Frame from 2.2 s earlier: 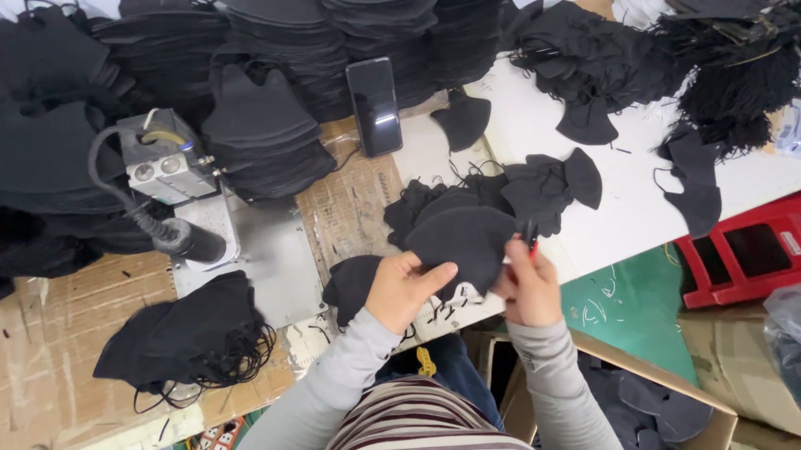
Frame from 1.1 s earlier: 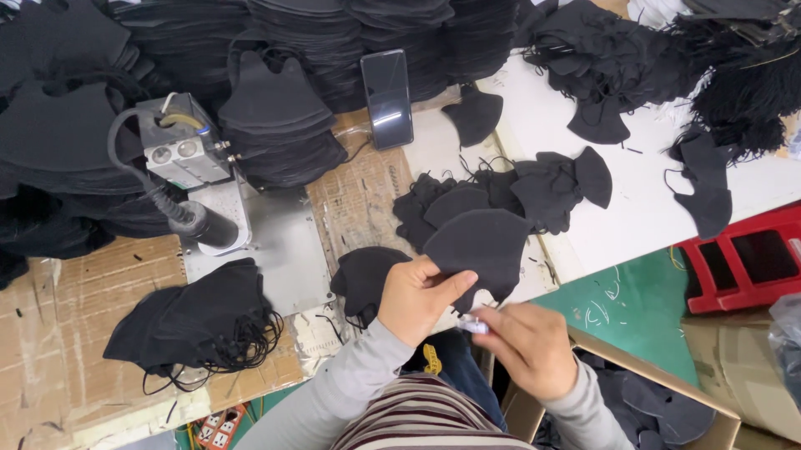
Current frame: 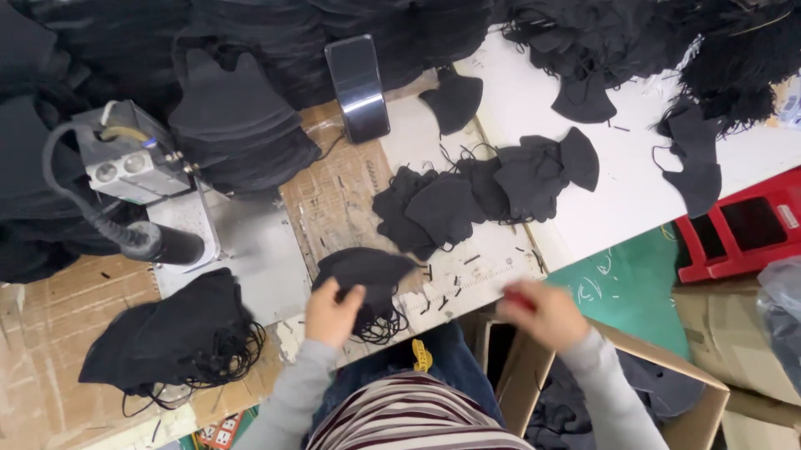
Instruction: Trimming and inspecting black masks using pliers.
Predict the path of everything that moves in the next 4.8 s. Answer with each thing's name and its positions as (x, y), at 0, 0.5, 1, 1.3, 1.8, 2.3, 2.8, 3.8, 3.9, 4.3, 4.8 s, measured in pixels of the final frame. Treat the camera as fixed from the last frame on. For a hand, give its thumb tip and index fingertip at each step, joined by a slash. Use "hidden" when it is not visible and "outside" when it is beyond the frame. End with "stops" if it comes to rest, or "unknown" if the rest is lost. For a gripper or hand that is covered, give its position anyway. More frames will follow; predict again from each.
red-handled pliers: (517, 297) (471, 210) (454, 316) (479, 217) (495, 211) (459, 311) (488, 225) (460, 273) (445, 250) (468, 214) (515, 197)
black fabric mask: (441, 207) (440, 214) (400, 276) (362, 280) (369, 276) hidden hidden hidden hidden hidden hidden
black fabric mask: hidden hidden (441, 207) (441, 207) (458, 204) (380, 280) (330, 275) hidden hidden hidden hidden
black fabric mask: hidden hidden hidden hidden hidden (434, 211) (454, 211) (367, 273) (363, 275) (362, 279) hidden
black fabric mask: hidden hidden hidden hidden hidden hidden hidden (427, 208) (427, 208) (425, 213) (435, 242)
left hand: (363, 287)/(353, 285) (335, 286)/(308, 266) (381, 270)/(375, 253) (351, 278)/(342, 255) (375, 262)/(357, 233) (360, 280)/(352, 256) (404, 285)/(395, 241) (359, 274)/(340, 256) (350, 276)/(322, 249) (340, 270)/(319, 246) (406, 235)/(406, 221)
right hand: (503, 309)/(508, 293) (458, 221)/(476, 209) (438, 337)/(436, 336) (459, 220)/(478, 199) (481, 207)/(493, 204) (442, 315)/(437, 315) (466, 226)/(478, 231) (444, 278)/(442, 270) (436, 250)/(440, 233) (461, 206)/(462, 197) (490, 201)/(477, 204)

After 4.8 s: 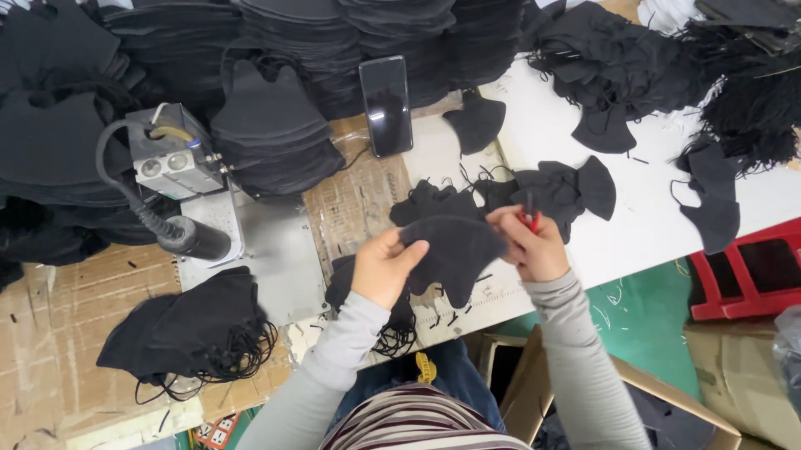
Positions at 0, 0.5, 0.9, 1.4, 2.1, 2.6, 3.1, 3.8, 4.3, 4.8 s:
red-handled pliers: (532, 216) (459, 248) (521, 229) (509, 291) (553, 281) (567, 301) (516, 323) (523, 340) (522, 329) (514, 330)
black fabric mask: (453, 252) (376, 284) stops
black fabric mask: hidden (433, 221) (472, 214) (448, 233) (508, 263) (466, 251) (468, 259) (453, 259) (465, 258) (467, 271)
left hand: (423, 247)/(424, 234) (359, 289)/(335, 257) (384, 268)/(375, 252) (423, 233)/(428, 227) (449, 272)/(431, 233) (456, 264)/(460, 239) (457, 271)/(466, 250) (441, 272)/(453, 251) (454, 279)/(467, 257) (451, 279)/(468, 259)
right hand: (507, 219)/(494, 221) (450, 246)/(460, 230) (496, 231)/(502, 236) (486, 302)/(482, 299) (520, 276)/(522, 275) (569, 315)/(551, 289) (511, 334)/(516, 301) (515, 346)/(522, 317) (516, 333)/(519, 305) (510, 343)/(518, 313)

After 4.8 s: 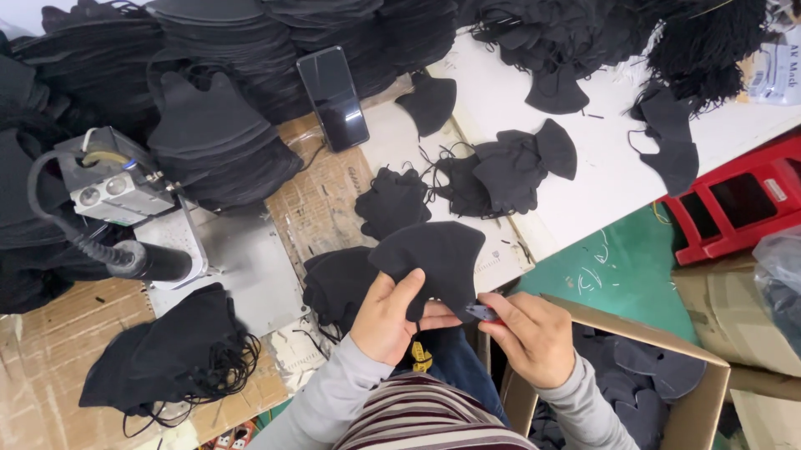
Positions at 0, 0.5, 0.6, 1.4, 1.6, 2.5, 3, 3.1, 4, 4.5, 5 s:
red-handled pliers: (484, 314) (459, 241) (418, 236) (453, 208) (472, 204) (456, 209) (484, 214) (481, 216) (452, 271) (449, 260) (449, 260)
black fabric mask: (432, 261) (352, 286) (352, 287) (351, 291) (351, 291) hidden hidden hidden hidden hidden hidden
black fabric mask: hidden (396, 212) (396, 212) (418, 200) (428, 199) (350, 287) hidden hidden hidden hidden hidden
black fabric mask: hidden hidden hidden hidden hidden (420, 202) (419, 248) (411, 253) (368, 283) hidden hidden
stack of black masks: (337, 290) (337, 290) (337, 290) (337, 290) (337, 290) (337, 290) (337, 290) (337, 290) (350, 306) (378, 282) (379, 296)
left hand: (416, 272)/(432, 250) (340, 293)/(313, 284) (338, 296)/(301, 280) (322, 295)/(300, 278) (317, 292)/(302, 279) (329, 284)/(296, 253) (377, 248)/(359, 221) (393, 253)/(389, 227) (351, 289)/(345, 243) (353, 298)/(343, 271) (383, 313)/(372, 292)
right hand: (483, 326)/(486, 296) (443, 240)/(451, 229) (401, 242)/(420, 221) (432, 223)/(451, 210) (445, 213)/(454, 207) (435, 224)/(458, 206) (456, 240)/(456, 225) (452, 240)/(450, 222) (439, 279)/(437, 266) (388, 300)/(399, 261) (382, 292)/(374, 268)

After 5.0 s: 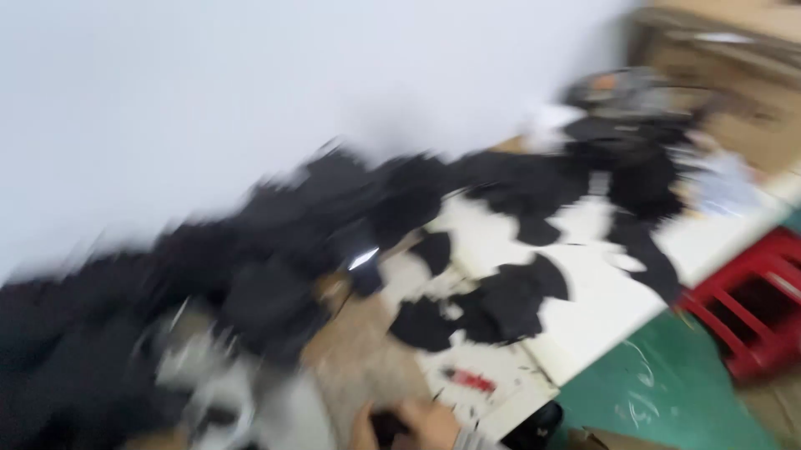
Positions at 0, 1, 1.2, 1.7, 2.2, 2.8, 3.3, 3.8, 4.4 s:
red-handled pliers: (469, 379) (469, 379) (469, 379) (449, 407) outside (496, 407) outside (430, 373) (444, 365)
stack of black masks: (389, 429) (206, 296) (204, 302) (227, 287) stops
black fabric mask: hidden hidden hidden (466, 326) (478, 325) (456, 358) (395, 412) (394, 420) (394, 420)
left hand: outside/(384, 430) (225, 312)/(233, 330) (212, 313)/(232, 342) (342, 373)/(339, 378) (489, 328)/(468, 310) (419, 376)/(417, 370) (370, 420)/(359, 405) (366, 416)/(361, 409) (359, 422)/(355, 415)
right hand: (393, 426)/(382, 401) (475, 406)/(473, 397) (479, 406)/(478, 397) (457, 415)/(459, 397) (529, 447)/(536, 438) (497, 394)/(493, 408) outside/(456, 446) (435, 364)/(429, 353) (446, 363)/(440, 349)

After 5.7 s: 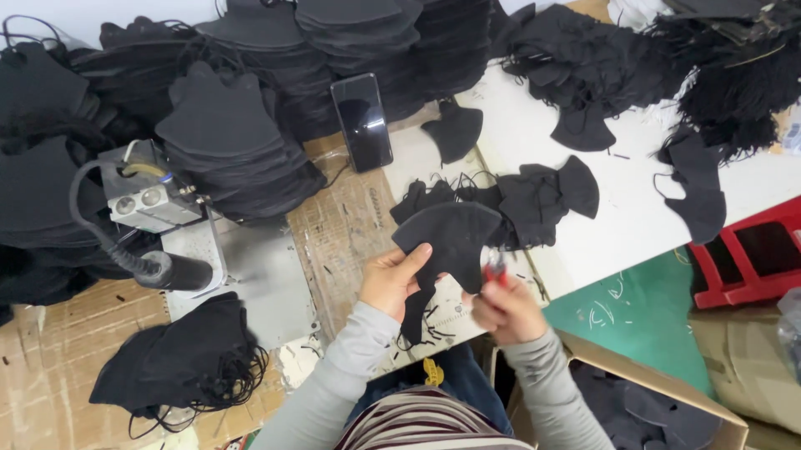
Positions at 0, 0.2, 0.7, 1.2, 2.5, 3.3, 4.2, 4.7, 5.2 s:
red-handled pliers: (496, 271) (501, 286) (481, 309) (443, 250) (512, 219) (486, 307) (548, 358) (528, 362) (464, 271)
black fabric mask: (448, 240) (437, 244) (405, 274) (394, 303) (382, 304) (382, 304) (382, 304) (382, 304) hidden
black fabric mask: hidden hidden (432, 213) (432, 213) (467, 246) (468, 252) (492, 291) (488, 298) (393, 309)
left hand: (425, 251)/(426, 262) (420, 257)/(421, 276) (393, 281)/(394, 279) (366, 305)/(337, 279) (410, 240)/(393, 213) (453, 262)/(458, 257) (477, 295)/(491, 279) (471, 299)/(496, 294) (372, 306)/(346, 278)
right hand: (501, 282)/(489, 271) (485, 296)/(479, 298) (469, 312)/(461, 320) (455, 245)/(452, 238) (513, 243)/(509, 233) (486, 322)/(488, 295) (543, 368)/(550, 337) (527, 377)/(531, 345) (472, 271)/(468, 260)

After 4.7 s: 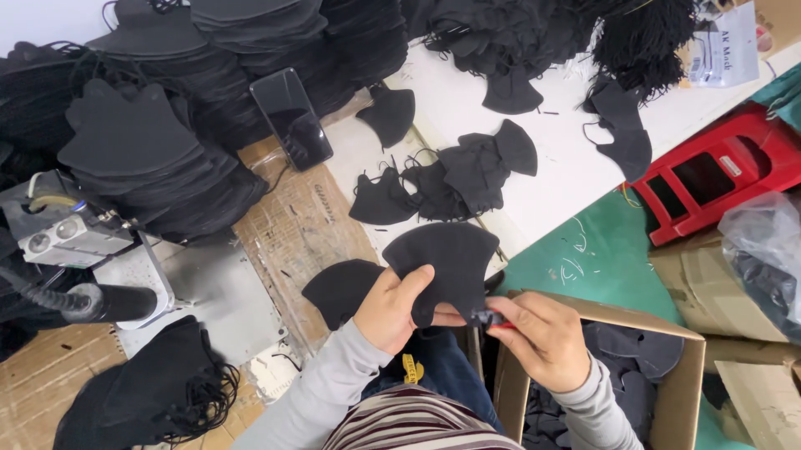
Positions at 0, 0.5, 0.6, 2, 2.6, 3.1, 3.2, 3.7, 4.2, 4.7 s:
red-handled pliers: (493, 320) (427, 247) (397, 231) (441, 295) (442, 298) (438, 335) (468, 324) (476, 302) (474, 319) (452, 307)
black fabric mask: (444, 265) (364, 298) (362, 296) (333, 296) (333, 296) (333, 296) (333, 296) (333, 296) (333, 296) hidden
black fabric mask: (382, 199) (382, 199) (382, 199) (451, 233) (445, 237) (445, 244) (435, 245) (433, 245) (442, 265) (365, 293)
left hand: (427, 270)/(452, 260) (343, 299)/(311, 277) (338, 302)/(305, 278) (426, 254)/(423, 255) (424, 257)/(421, 249) (422, 261)/(421, 248) (416, 262)/(418, 241) (419, 258)/(429, 240) (427, 280)/(435, 264) (353, 291)/(346, 276)
right hand: (495, 334)/(493, 302) (435, 246)/(429, 235) (411, 229)/(406, 220) (443, 307)/(441, 277) (441, 310)/(440, 278) (447, 335)/(442, 309) (465, 338)/(458, 311) (475, 316)/(477, 282) (483, 326)/(483, 299) (445, 308)/(440, 313)

